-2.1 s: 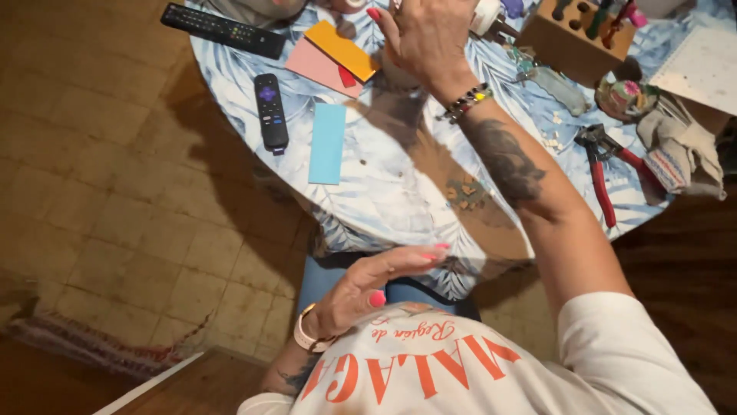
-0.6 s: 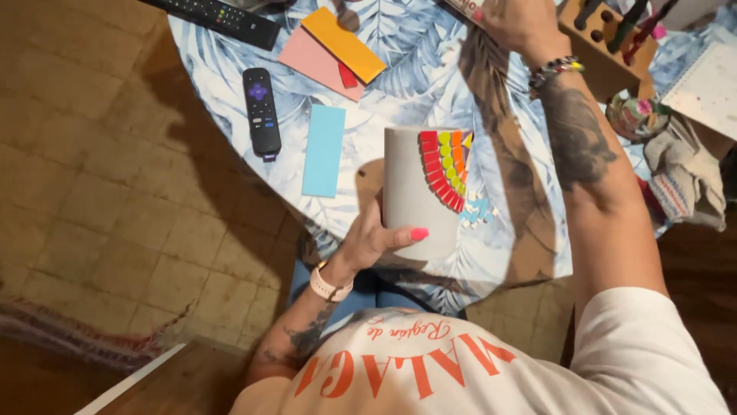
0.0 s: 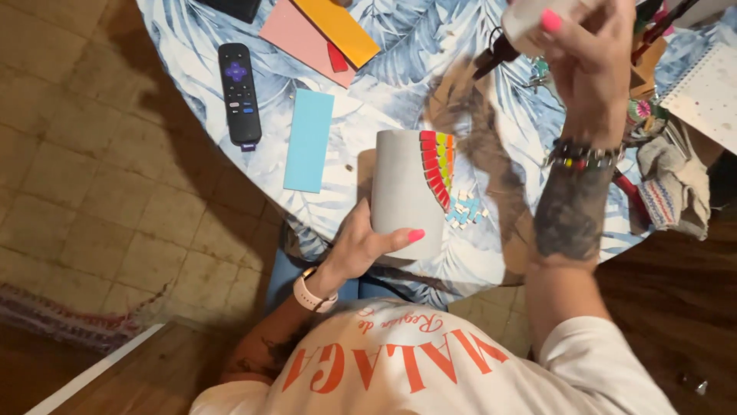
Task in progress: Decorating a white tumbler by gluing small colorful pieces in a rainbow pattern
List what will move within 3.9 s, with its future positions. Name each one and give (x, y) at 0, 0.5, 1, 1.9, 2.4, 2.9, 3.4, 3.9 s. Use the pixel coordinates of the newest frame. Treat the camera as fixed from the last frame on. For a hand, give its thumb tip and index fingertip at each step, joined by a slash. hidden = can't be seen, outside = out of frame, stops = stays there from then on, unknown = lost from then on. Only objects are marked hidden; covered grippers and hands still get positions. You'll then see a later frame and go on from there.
white Congo glue bottle: (553, 16) (641, 56) outside (577, 68) (567, 65) stops
left hand: (415, 234)/(401, 188) (413, 252)/(394, 221) (421, 251)/(378, 202) (422, 248)/(384, 192) (421, 247)/(382, 193) (421, 243)/(384, 196) (420, 245)/(384, 195) (420, 249)/(384, 194)
right hand: (546, 14)/outside (580, 103)/(635, 32) (564, 92)/outside (509, 143)/(578, 69) (496, 138)/(561, 68) (490, 139)/(543, 60) (485, 132)/(550, 59) (492, 123)/(576, 55)

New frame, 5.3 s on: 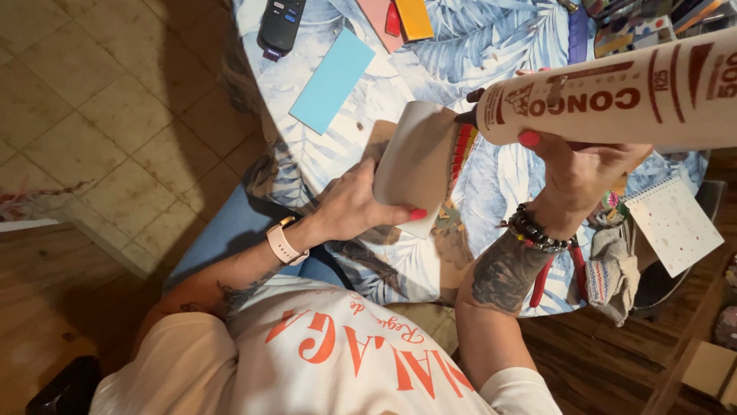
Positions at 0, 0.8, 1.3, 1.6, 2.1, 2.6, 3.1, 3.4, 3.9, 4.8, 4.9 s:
white tumbler with rainbow mosaic: (420, 166) (417, 166) (415, 164) (415, 163) (411, 163) (411, 161) (409, 159) (406, 156) (406, 155) (408, 163) (408, 162)
white Congo glue bottle: (608, 98) (602, 103) (599, 114) (594, 116) (589, 122) (587, 129) (585, 134) (586, 136) (590, 142) (586, 135) (585, 131)
left hand: (412, 216)/(394, 156) (411, 215)/(392, 155) (416, 213)/(393, 167) (415, 213)/(397, 165) (411, 210)/(393, 174) (412, 207)/(406, 195) (431, 206)/(399, 188) (408, 194)/(386, 187) (408, 197)/(390, 186) (403, 203)/(393, 202) (404, 203)/(396, 201)
right hand: (529, 122)/(579, 98) (550, 128)/(634, 90) (585, 159)/(565, 104) (552, 136)/(555, 107) (530, 175)/(587, 105) (596, 123)/(531, 108) (598, 140)/(541, 102) (590, 150)/(546, 97) (578, 161)/(570, 88) (514, 172)/(565, 103) (512, 169)/(565, 101)

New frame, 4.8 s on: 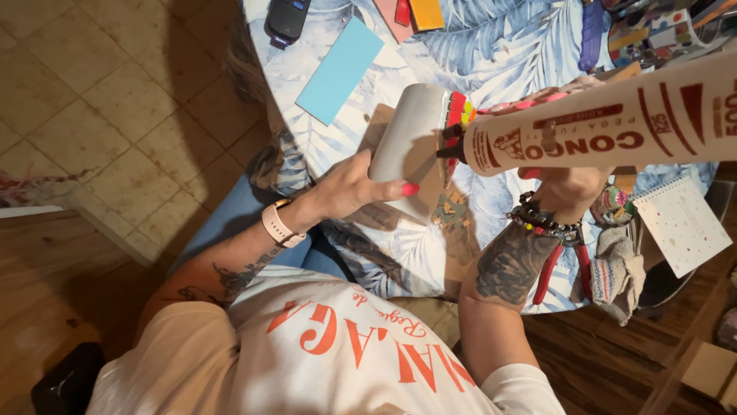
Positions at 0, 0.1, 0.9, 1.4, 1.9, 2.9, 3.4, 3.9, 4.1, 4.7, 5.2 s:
white Congo glue bottle: (600, 124) (599, 121) (607, 90) (621, 69) (614, 70) (597, 111) (603, 128) (605, 135) (604, 113) (555, 31) (543, 69)
left hand: (410, 192)/(400, 191) (412, 192)/(403, 191) (411, 193)/(399, 188) (410, 195)/(396, 182) (411, 195)/(391, 186) (405, 163)/(392, 158) (383, 158)/(397, 162) (379, 159)/(398, 161) (377, 161)/(397, 165) (387, 172)/(402, 167) (392, 201)/(398, 142)
right hand: (524, 163)/(580, 91) (522, 159)/(580, 89) (526, 122)/(639, 78) (547, 107)/(639, 75) (541, 103)/(636, 67) (530, 138)/(596, 69) (541, 150)/(569, 79) (570, 172)/(552, 102) (545, 160)/(575, 78) (525, 53)/(567, 35) (537, 88)/(541, 63)

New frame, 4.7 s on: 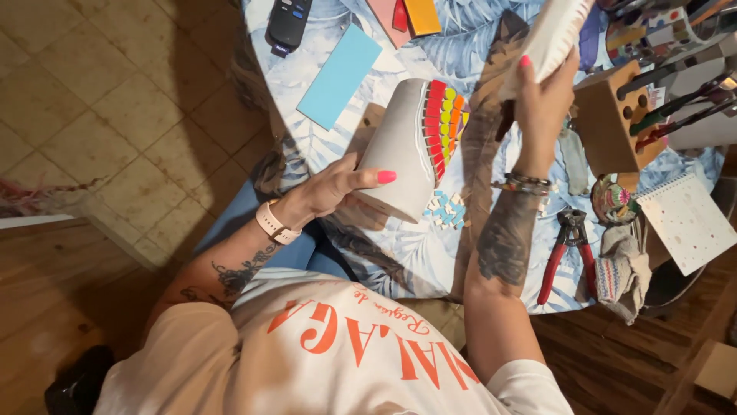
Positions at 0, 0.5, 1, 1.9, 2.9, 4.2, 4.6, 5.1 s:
white tumbler with rainbow mosaic: (411, 149) (410, 157) (397, 169) (373, 186) (364, 177) (367, 158) stops
white Congo glue bottle: (553, 37) (501, 64) stops
left hand: (389, 179)/(404, 173) (394, 207)/(400, 149) (369, 212)/(371, 198) (331, 209)/(321, 184) (331, 204)/(320, 179) (338, 204)/(313, 192) (334, 203)/(315, 160) (335, 201)/(321, 163)
right hand: (523, 59)/(565, 40) (535, 94)/(538, 69) (383, 235)/(452, 178) (374, 242)/(424, 170) (473, 232)/(478, 222) (330, 165)/(332, 165) (333, 164)/(347, 157) (332, 164)/(343, 166)

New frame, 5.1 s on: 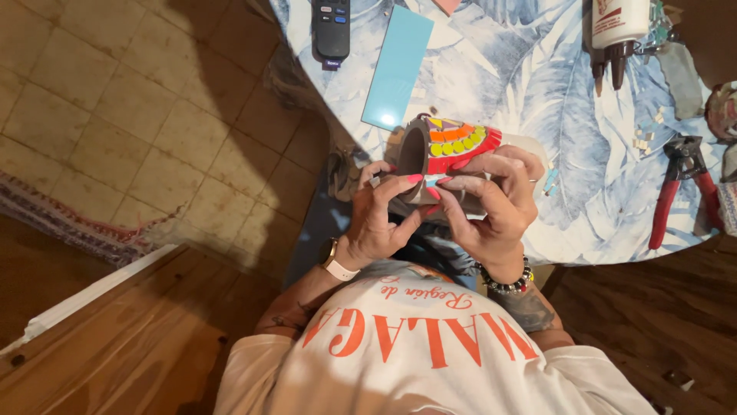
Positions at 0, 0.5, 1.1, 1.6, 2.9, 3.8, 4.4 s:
white tumbler with rainbow mosaic: (466, 160) (465, 161) (466, 162) (465, 161) (470, 165) (468, 162) (481, 170)
right hand: (435, 183)/(448, 182) (431, 185)/(448, 180) (430, 184)/(447, 181) (429, 183)/(446, 182) (443, 206)/(446, 195) (435, 203)/(443, 190) (637, 188)/(625, 180)

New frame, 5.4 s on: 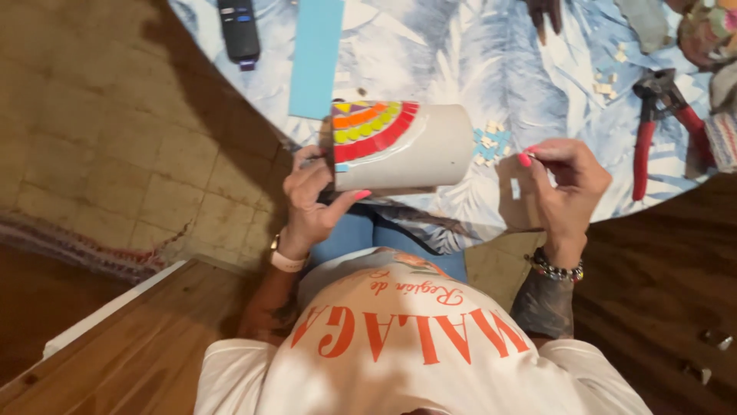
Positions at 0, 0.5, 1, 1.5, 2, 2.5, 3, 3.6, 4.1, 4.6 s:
white tumbler with rainbow mosaic: (400, 146) (395, 136) (395, 135) (387, 133) (387, 132) (384, 133) (384, 134) (385, 133) (385, 133) (393, 133)
small light blue mosaic tile: (342, 168) (350, 160) stops
small light blue mosaic tile: (531, 156) (376, 179) (343, 166) (350, 161) (350, 159) (347, 158) (346, 160) (345, 159) (346, 160) (365, 159)
right hand: (522, 153)/(535, 154) (384, 180)/(382, 183) (352, 167)/(355, 162) (362, 159)/(367, 158) (361, 158)/(365, 156) (358, 158)/(364, 160) (357, 157)/(363, 161) (357, 156)/(362, 160) (358, 158)/(363, 159) (359, 163)/(364, 163)

